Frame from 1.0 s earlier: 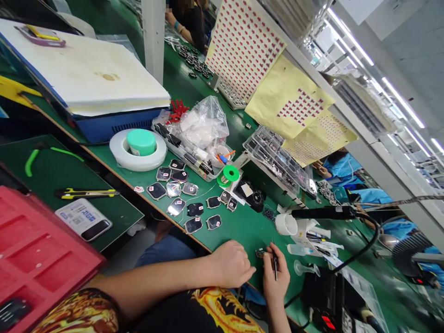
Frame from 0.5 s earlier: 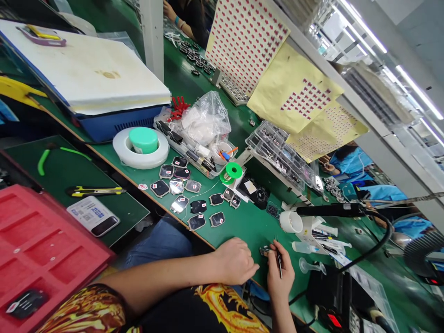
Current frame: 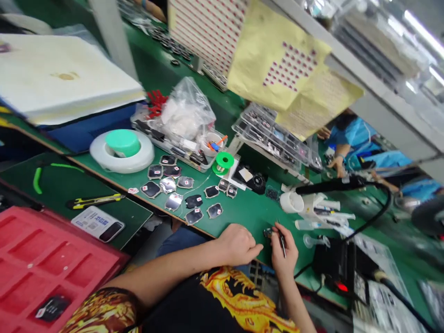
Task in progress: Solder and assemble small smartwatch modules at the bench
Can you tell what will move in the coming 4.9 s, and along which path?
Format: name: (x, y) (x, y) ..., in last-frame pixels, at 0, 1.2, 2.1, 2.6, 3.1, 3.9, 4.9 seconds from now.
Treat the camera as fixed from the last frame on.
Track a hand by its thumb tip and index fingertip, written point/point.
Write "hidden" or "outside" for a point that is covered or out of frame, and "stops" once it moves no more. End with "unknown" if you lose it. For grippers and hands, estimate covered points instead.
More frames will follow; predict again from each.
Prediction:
metal tweezers: (282, 243) (289, 237) (289, 235) (280, 232) (280, 233) (281, 237) hidden
left hand: (261, 246)/(249, 249) (261, 234)/(260, 231) (260, 232)/(256, 234) (259, 226)/(256, 225) (260, 233)/(261, 233) (257, 236)/(264, 238) (257, 234)/(260, 230)

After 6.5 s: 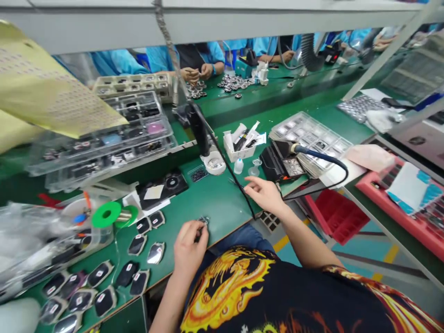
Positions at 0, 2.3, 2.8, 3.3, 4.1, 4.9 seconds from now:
small smartwatch circuit board: (205, 221) (202, 216) (201, 217) (199, 217) stops
blue-handled soldering iron: (305, 151) hidden (233, 214) (235, 218) (235, 218) (232, 206)
left hand: (204, 229)/(206, 228) (200, 223)/(203, 224) (202, 228)/(204, 221) (201, 227)/(203, 220) (202, 227)/(203, 221) (191, 225)/(193, 221)

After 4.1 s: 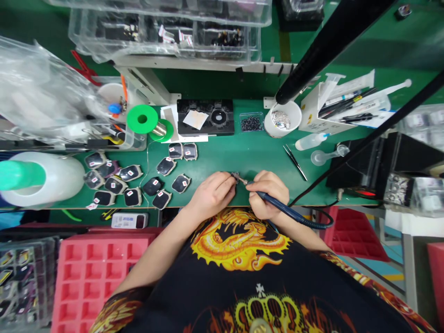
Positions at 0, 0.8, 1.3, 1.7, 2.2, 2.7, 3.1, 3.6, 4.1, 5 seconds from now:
blue-handled soldering iron: (272, 200) (276, 186) (277, 187) (276, 186) (276, 198) stops
left hand: (233, 187)/(238, 183) (224, 180)/(228, 178) (237, 185)/(235, 180) (238, 181)/(235, 179) (232, 184)/(235, 180) (232, 183)/(234, 181) (233, 183)/(234, 181) (231, 182)/(232, 182) (231, 184)/(231, 185) (231, 184)/(232, 181)
right hand: (252, 189)/(247, 191) (260, 176)/(258, 174) (262, 174)/(257, 172) (262, 174)/(256, 172) (259, 190)/(254, 190) (256, 191)/(250, 192) (255, 191)/(249, 192) (254, 191)/(249, 192) (254, 192)/(249, 193) (257, 191)/(252, 192)

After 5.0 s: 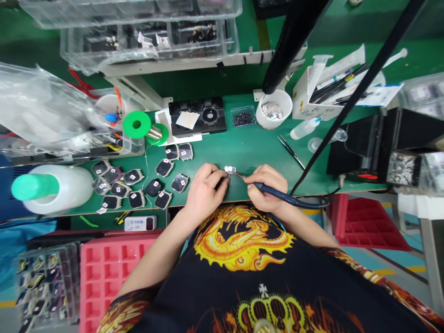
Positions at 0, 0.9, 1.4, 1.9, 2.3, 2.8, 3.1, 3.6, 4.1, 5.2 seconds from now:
blue-handled soldering iron: (268, 190) (267, 191) (265, 195) (265, 198) (265, 197) (265, 199) (264, 200) (265, 200) (264, 200) (274, 186)
left hand: (227, 179)/(228, 176) (229, 181)/(234, 177) (228, 181)/(233, 177) (228, 180)/(233, 176) (228, 180)/(233, 177) (228, 180)/(233, 177) (229, 180)/(233, 177) (229, 180)/(233, 178) (229, 181)/(233, 178) (193, 103)/(197, 119)
right hand: (251, 183)/(246, 184) (250, 184)/(245, 185) (248, 187)/(243, 188) (248, 188)/(244, 190) (248, 189)/(244, 190) (248, 189)/(243, 191) (247, 189)/(242, 191) (248, 189)/(244, 191) (248, 189)/(243, 192) (259, 177)/(255, 175)

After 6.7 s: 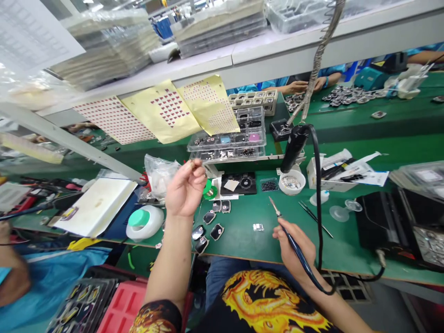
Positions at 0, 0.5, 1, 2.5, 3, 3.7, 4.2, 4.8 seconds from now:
clear compartment tray with pink and blue parts: (230, 132) (230, 132) (230, 132) (230, 132) (230, 132) (230, 132) (230, 132) (245, 121)
tiny dark watch component: (192, 162) (262, 208) (263, 212) hidden hidden hidden hidden hidden
left hand: (193, 164)/(194, 165) (260, 211)/(262, 211) (262, 213)/(264, 213) (233, 144)/(233, 146) (224, 139)/(222, 143) (226, 145)/(224, 150) (265, 145)/(260, 151) (257, 140)/(251, 144)
right hand: (279, 232)/(278, 222) (270, 234)/(278, 217) (275, 228)/(276, 220) (279, 228)/(277, 219) (278, 228)/(277, 219) (276, 228)/(274, 219) (280, 227)/(278, 219) (283, 228)/(281, 220)

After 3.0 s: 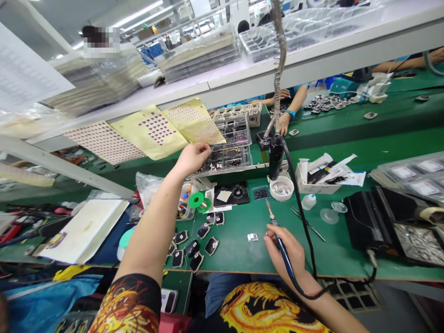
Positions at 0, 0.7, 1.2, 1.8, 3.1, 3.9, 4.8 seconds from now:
blue-handled soldering iron: (280, 243) (277, 242) (280, 242) (282, 243) (279, 239) (274, 232) (277, 236)
clear compartment tray with pink and blue parts: (225, 134) (225, 134) (225, 134) (231, 134) (217, 137) (211, 127) (199, 139)
left hand: (212, 152)/(210, 157) (213, 158)/(212, 163) (249, 155)/(246, 161) (242, 151)/(237, 155) (206, 147)/(205, 150) (199, 133)/(202, 124) unknown

